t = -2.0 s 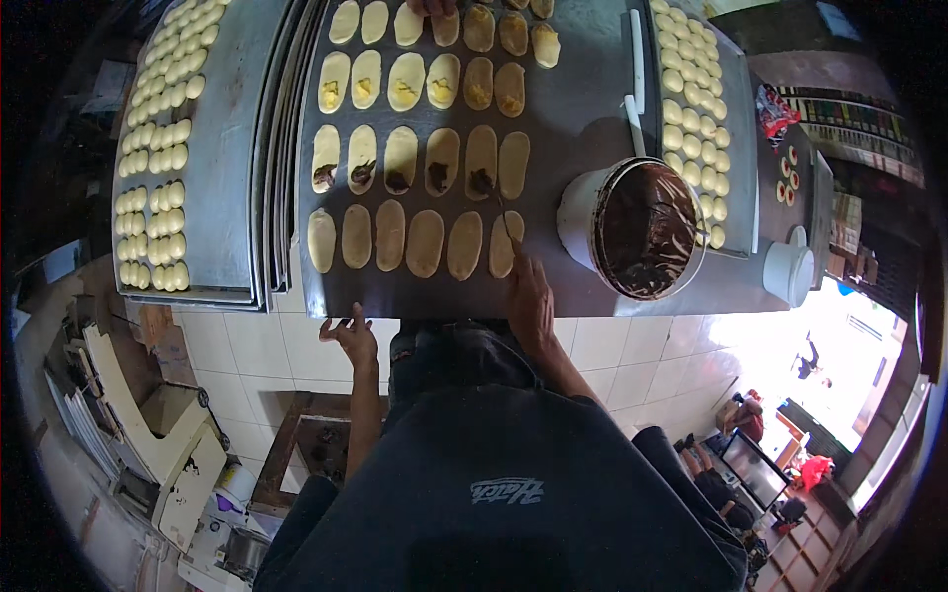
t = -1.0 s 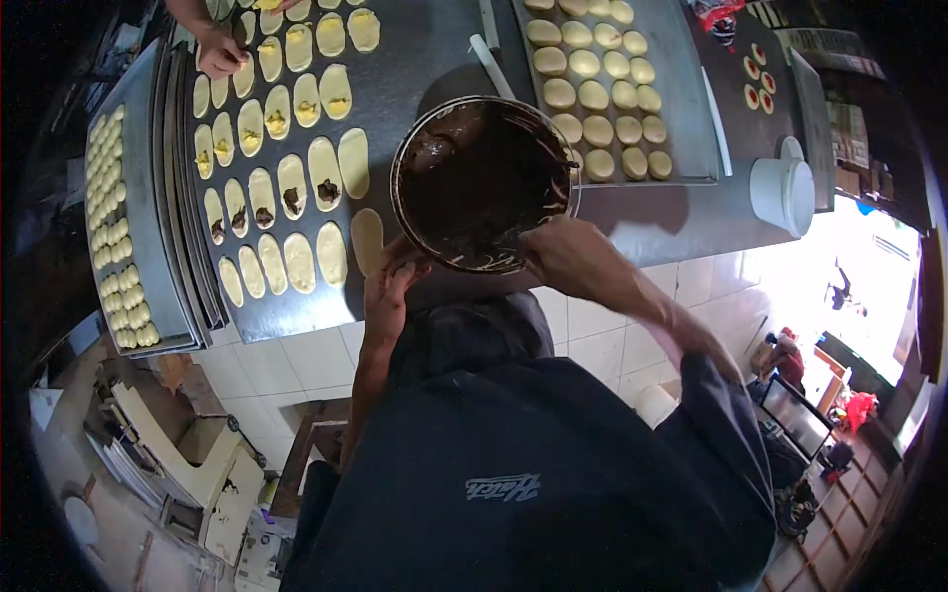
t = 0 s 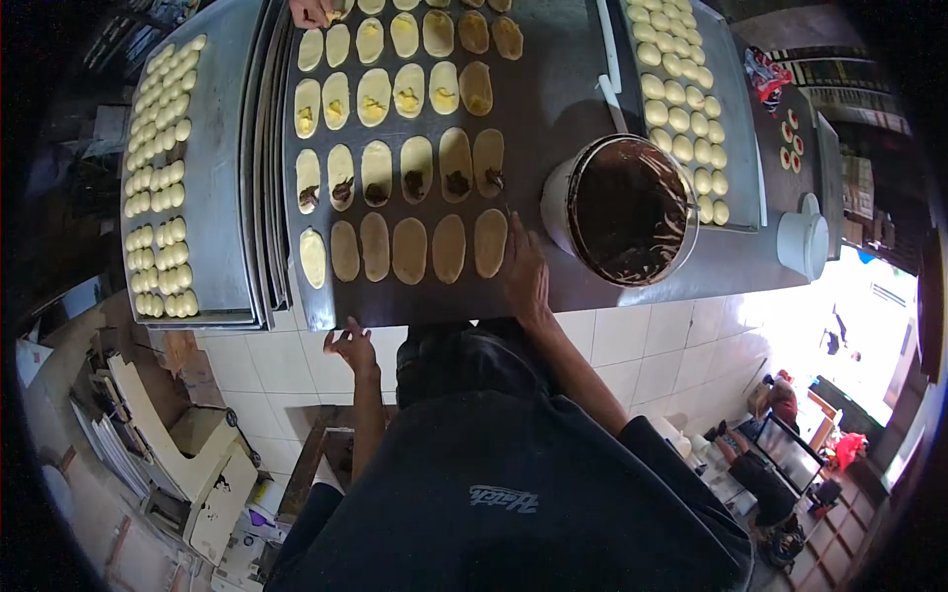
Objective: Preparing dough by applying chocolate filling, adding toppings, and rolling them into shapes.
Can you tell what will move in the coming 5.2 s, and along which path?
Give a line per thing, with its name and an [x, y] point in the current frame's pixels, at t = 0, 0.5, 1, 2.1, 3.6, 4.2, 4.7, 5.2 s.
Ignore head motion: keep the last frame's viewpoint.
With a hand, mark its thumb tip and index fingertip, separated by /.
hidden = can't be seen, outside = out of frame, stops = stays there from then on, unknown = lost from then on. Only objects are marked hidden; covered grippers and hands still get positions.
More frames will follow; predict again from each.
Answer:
metal spoon: [507, 207] [518, 205] [510, 212] [617, 259] outside [345, 0] outside outside
left hand: [349, 319]/[333, 333] [356, 317]/[335, 330] [355, 314]/[334, 326] [544, 265]/[542, 239] [342, 325]/[334, 329] [353, 346]/[343, 351] [342, 336]/[337, 344] [343, 330]/[342, 348]
right hand: [510, 250]/[515, 223] [513, 257]/[522, 227] [508, 257]/[517, 227] [626, 271]/[623, 270] [367, 1]/[371, 3] [367, 15]/[355, 3] [369, 8]/outside outside

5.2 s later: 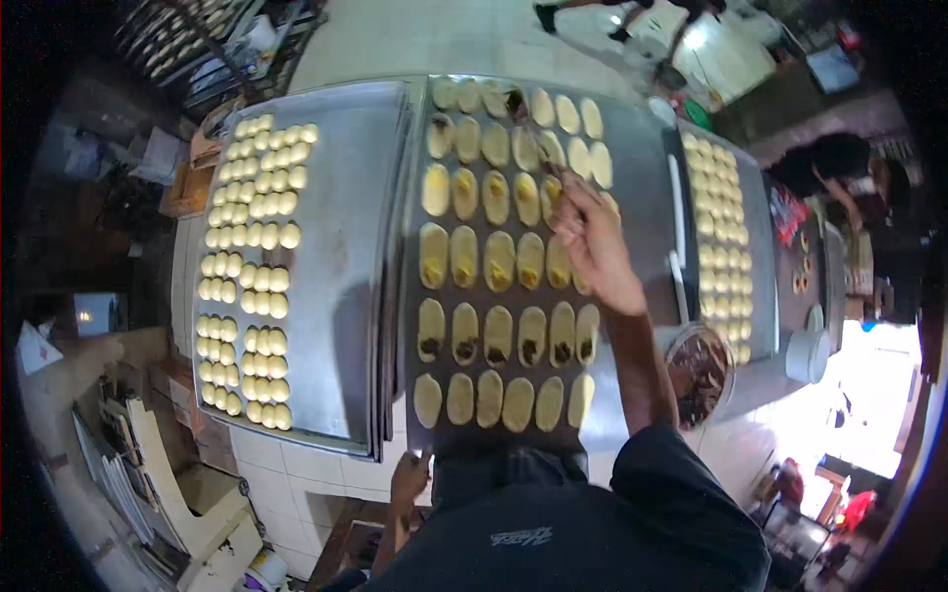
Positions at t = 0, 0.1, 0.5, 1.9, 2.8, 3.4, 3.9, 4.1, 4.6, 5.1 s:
metal spoon: [536, 138] [614, 168] [700, 405] [484, 136] [482, 131] [627, 206] [676, 406] [667, 405] [677, 436] [702, 411]
left hand: [424, 452]/[417, 466] [432, 441]/[430, 454] [607, 409]/[609, 388] [410, 451]/[398, 450] [415, 455]/[405, 454] [419, 439]/[405, 444] [607, 419]/[612, 403] [619, 423]/[622, 405] stops
right hand: [574, 187]/[558, 173] [643, 234]/[629, 216] [717, 417]/[716, 407] [497, 155]/[494, 146] [507, 162]/[497, 139] [653, 259]/[637, 241] [688, 417]/[686, 412] [681, 410]/[674, 409] [686, 465]/[684, 452] [716, 424]/[714, 414]

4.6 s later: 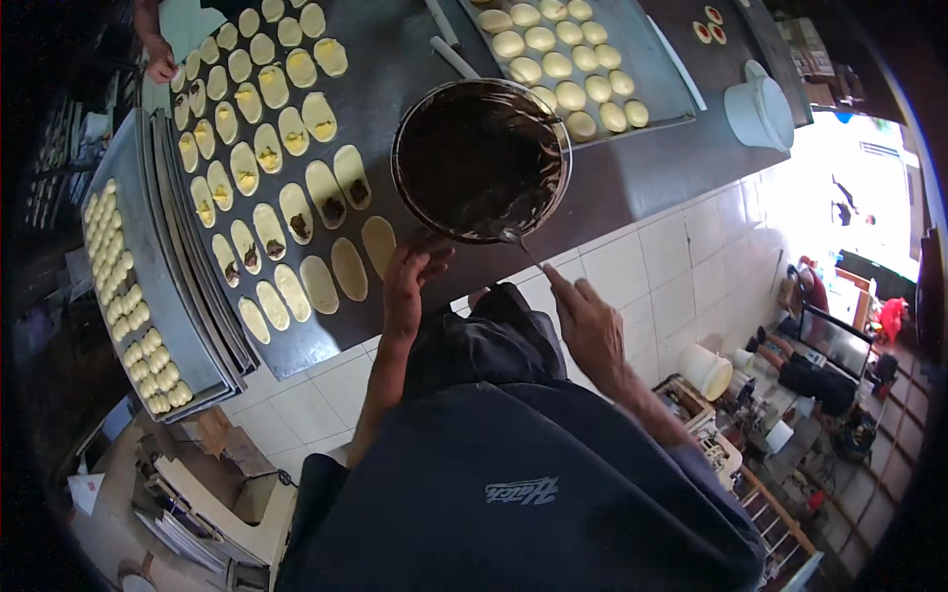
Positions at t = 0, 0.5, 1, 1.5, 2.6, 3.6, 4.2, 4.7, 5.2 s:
metal spoon: [530, 256] [543, 208] [536, 224] [308, 127] [197, 52] [553, 217] [349, 132] [263, 52] [262, 47]
left hand: [425, 259]/[432, 232] [421, 260]/[429, 236] [383, 281]/[381, 260] [293, 384]/[297, 385] [302, 383]/[300, 395] [425, 265]/[424, 243] [306, 377]/[308, 380] [326, 380]/[326, 394] [333, 392]/[338, 402]
right hand: [565, 296]/[554, 277] [582, 220]/[570, 206] [570, 230]/[561, 222] [338, 155]/[327, 148] [223, 53]/[210, 43] [573, 215]/[572, 224] [391, 157]/[375, 160] [281, 60]/[281, 55] [285, 48]/[273, 36]

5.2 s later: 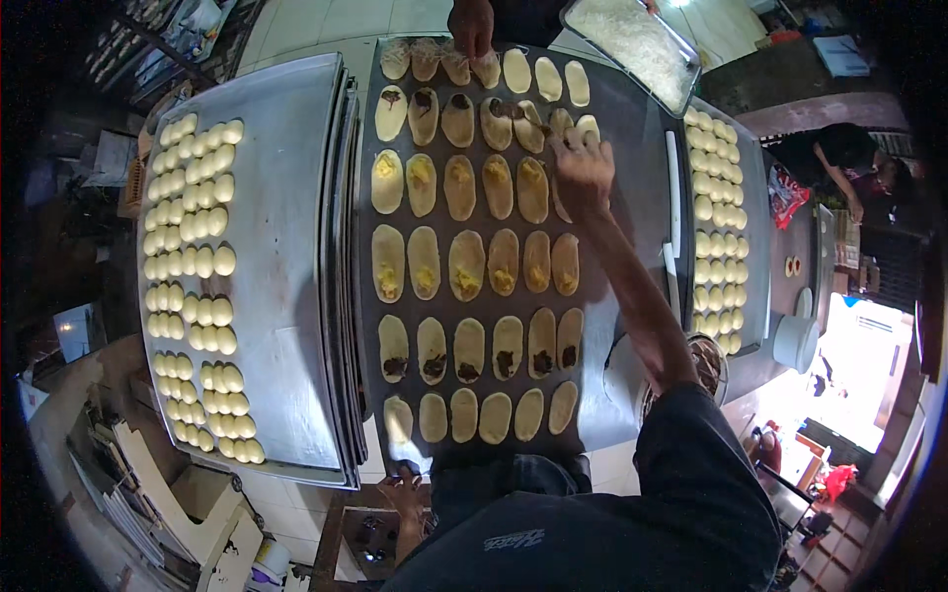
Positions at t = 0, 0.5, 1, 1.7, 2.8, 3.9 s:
metal spoon: [539, 126] [723, 383] [670, 406] [664, 416] [684, 421] [550, 144]
left hand: [400, 472]/[395, 478] [446, 442]/[438, 443] [605, 442]/[605, 418] [611, 444]/[610, 418] [604, 435]/[612, 416] [392, 458]/[382, 460]
right hand: [565, 152]/[560, 127] [738, 405]/[731, 394] [690, 405]/[681, 402] [669, 421]/[667, 419] [697, 433]/[693, 424] [570, 175]/[567, 168]

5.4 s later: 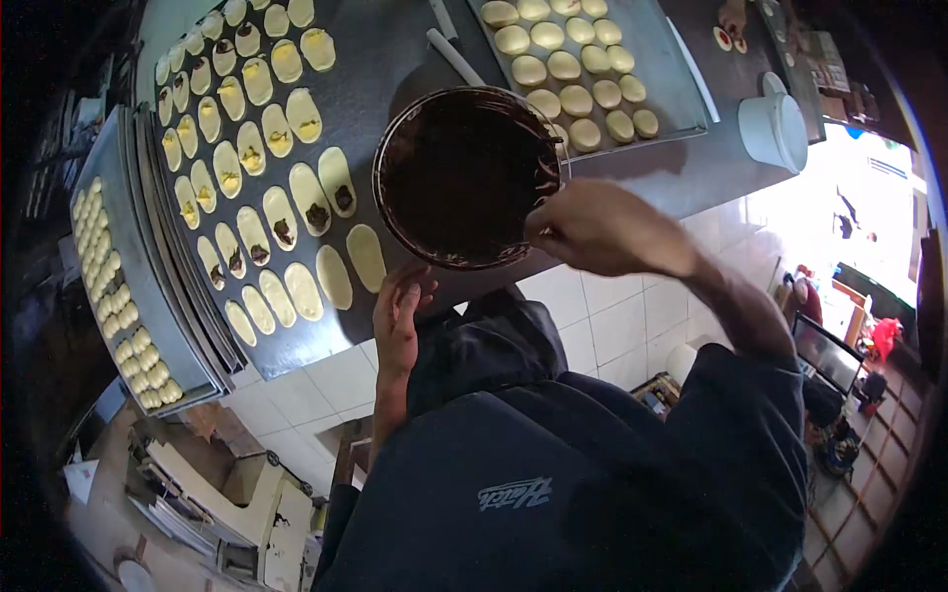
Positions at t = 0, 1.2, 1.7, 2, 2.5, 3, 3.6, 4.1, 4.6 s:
metal spoon: [524, 240] [548, 289] [504, 248] [488, 223] [298, 24] [329, 7] [417, 28] [499, 233] [498, 242]
left hand: [416, 288]/[418, 264] [407, 277]/[417, 256] [397, 294]/[397, 272] [352, 314]/[344, 300] [295, 364]/[301, 369] [316, 381]/[324, 385] [280, 352]/[279, 361] [392, 277]/[400, 251] [391, 290]/[390, 262]
right hand: [553, 237]/[555, 239] [575, 335]/[570, 314] [544, 256]/[535, 253] [527, 248]/[507, 238] [305, 42]/[303, 38] [326, 18]/[328, 14] [406, 61]/[407, 43] [526, 247]/[526, 238] [542, 250]/[535, 251]

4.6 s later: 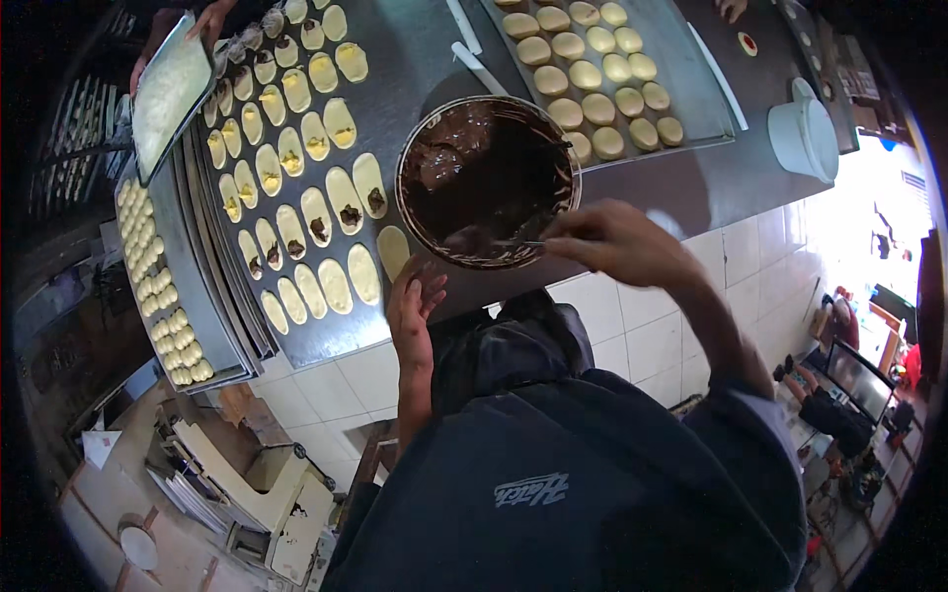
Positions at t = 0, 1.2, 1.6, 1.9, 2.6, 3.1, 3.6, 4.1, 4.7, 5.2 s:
metal spoon: [518, 243] [533, 270] [349, 89] [343, 19] outside [526, 188] [559, 234] stops
metal tray of grated cheese: [170, 96] [170, 96] [170, 96] [170, 96] [170, 96] [170, 96] [170, 96] [170, 96] [197, 309] [197, 319]
left hand: [414, 284]/[416, 258] [369, 297]/[371, 278] [323, 355]/[321, 351] [345, 357]/[346, 352] [351, 370]/[353, 379] [351, 260]/[355, 249] [408, 211]/[435, 197] [300, 328]/[287, 326] [255, 337]/[259, 334] [251, 337]/[251, 335]
right hand: [553, 249]/[549, 252] [549, 290]/[541, 279] [392, 131]/[391, 119] [373, 28]/[372, 27] outside [555, 204]/[569, 198] [639, 205]/[636, 193] [303, 277]/[302, 270] [208, 295]/[201, 289] [186, 309]/[183, 300]

